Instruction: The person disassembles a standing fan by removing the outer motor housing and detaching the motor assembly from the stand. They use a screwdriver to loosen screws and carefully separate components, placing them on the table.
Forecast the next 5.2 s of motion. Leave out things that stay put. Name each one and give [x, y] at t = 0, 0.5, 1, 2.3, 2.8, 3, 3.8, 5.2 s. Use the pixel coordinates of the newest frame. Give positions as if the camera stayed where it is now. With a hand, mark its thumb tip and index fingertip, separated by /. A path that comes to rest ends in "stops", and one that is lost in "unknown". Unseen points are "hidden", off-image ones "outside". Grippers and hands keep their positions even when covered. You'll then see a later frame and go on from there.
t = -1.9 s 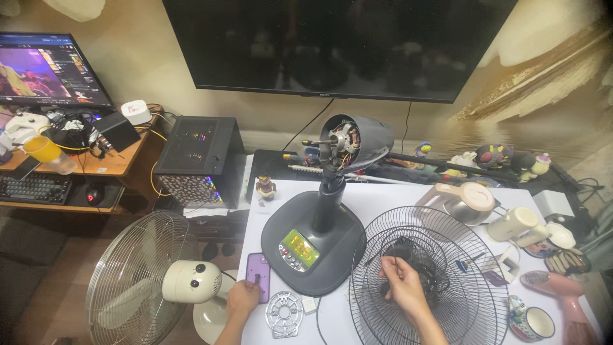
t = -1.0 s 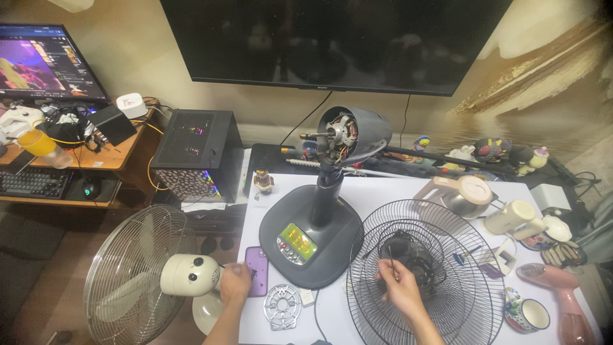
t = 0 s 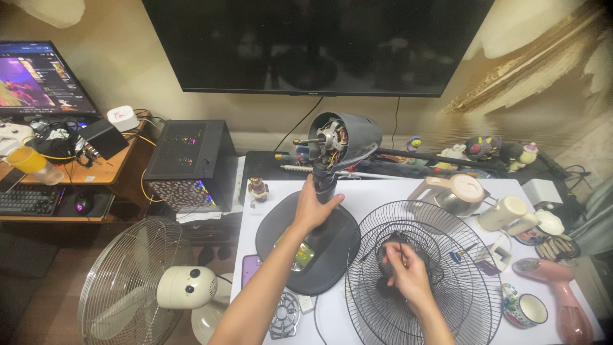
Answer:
dark gray fan stand with motor head: [324, 184] [325, 183] [326, 182] [335, 191] stops
yellow and black screwdriver: [403, 257] [406, 278] [414, 278] [424, 288] [414, 287] [415, 286] [420, 252] [394, 179]
left hand: [343, 197]/[319, 173] [343, 189]/[326, 169] [342, 189]/[331, 176] [340, 208]/[346, 180] [361, 203]/[330, 175] [357, 193]/[324, 172] [353, 194]/[346, 171] [355, 199]/[332, 162]
right hand: [390, 249]/[384, 246] [393, 270]/[388, 268] [400, 269]/[395, 265] [411, 278]/[406, 275] [401, 278]/[396, 274] [401, 276]/[396, 274] [392, 255]/[424, 236] [348, 188]/[384, 169]

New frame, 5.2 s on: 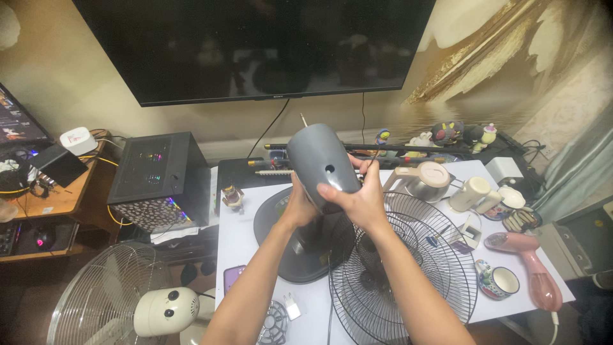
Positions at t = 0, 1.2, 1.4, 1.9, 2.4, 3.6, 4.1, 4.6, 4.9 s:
yellow and black screwdriver: [366, 174] [348, 142] [349, 144] [356, 143] hidden [379, 225] [377, 219] [374, 212] [375, 210]
left hand: [332, 197]/[305, 163] [333, 206]/[313, 165] [331, 205]/[312, 164] [332, 204]/[307, 161] [333, 200]/[312, 162] [334, 194]/[341, 150] [331, 197]/[340, 151] stops
right hand: [322, 188]/[356, 165] [300, 149]/[338, 141] [303, 157]/[338, 144] [313, 160]/[348, 147] [315, 167]/[350, 148] [366, 212]/[372, 206] [364, 208]/[368, 207] [358, 202]/[362, 198] [360, 199]/[363, 198]

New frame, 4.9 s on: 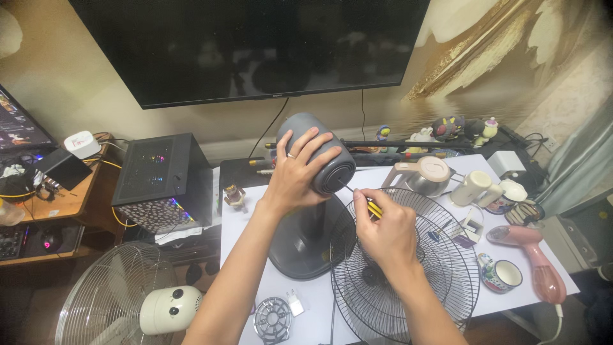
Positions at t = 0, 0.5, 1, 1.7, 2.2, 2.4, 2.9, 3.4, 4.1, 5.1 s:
yellow and black screwdriver: [371, 204] [371, 205] [372, 208] [364, 201] [376, 204] [372, 210] [358, 199] [372, 201] [366, 198] [371, 207]
right hand: [356, 194]/[359, 193] [358, 197]/[362, 198] [360, 196]/[363, 199] [365, 194]/[367, 196] [365, 193]/[360, 195] [361, 198]/[361, 202] [354, 209]/[367, 210] [384, 187]/[370, 191] [369, 203]/[371, 198] [363, 199]/[368, 215]

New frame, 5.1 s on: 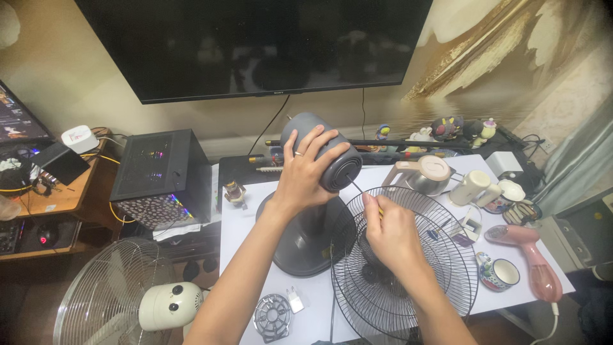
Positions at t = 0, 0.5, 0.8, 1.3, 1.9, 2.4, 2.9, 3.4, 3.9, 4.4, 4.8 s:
yellow and black screwdriver: [374, 205] [377, 197] [372, 198] [371, 196] [374, 198] [371, 193] [375, 202] [379, 207] [369, 195] [392, 196] [374, 193]
right hand: [367, 197]/[371, 213] [366, 197]/[369, 184] [385, 190]/[365, 193] [372, 201]/[375, 197] [382, 192]/[377, 209] [370, 204]/[373, 190] [367, 199]/[370, 194] [370, 197]/[373, 215] [372, 202]/[374, 207] [378, 190]/[378, 200] [379, 191]/[378, 208]

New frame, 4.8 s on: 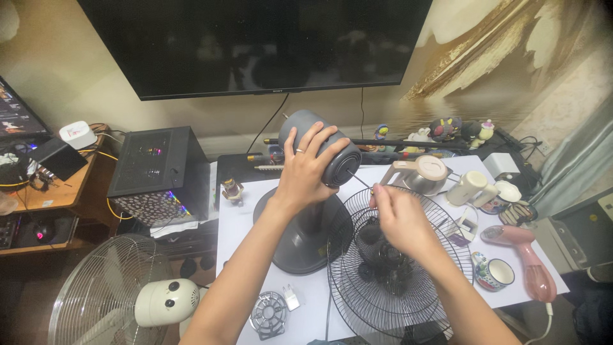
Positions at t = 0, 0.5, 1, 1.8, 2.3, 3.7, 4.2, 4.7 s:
yellow and black screwdriver: [373, 190] [378, 193] [371, 193] [373, 191] [375, 197] [368, 191] [382, 198] [392, 209]
right hand: [378, 188]/[376, 205] [371, 195]/[376, 182] [377, 195]/[370, 202] [381, 198]/[375, 184] [380, 193]/[360, 194] [369, 192]/[359, 196] [368, 193]/[368, 183] [378, 204]/[379, 196]

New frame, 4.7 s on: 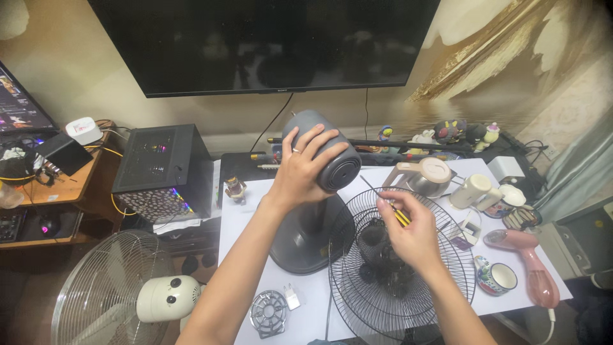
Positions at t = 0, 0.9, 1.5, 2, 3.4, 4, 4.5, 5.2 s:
yellow and black screwdriver: [394, 210] [380, 200] [384, 198] [375, 202] [372, 190] [370, 188] [375, 191] [379, 192]
right hand: [380, 205]/[382, 197] [365, 193]/[366, 185] [375, 180]/[365, 183] [363, 192]/[364, 186] [371, 200]/[377, 195] [374, 202]/[368, 179] [382, 193]/[381, 197] [374, 196]/[375, 183]

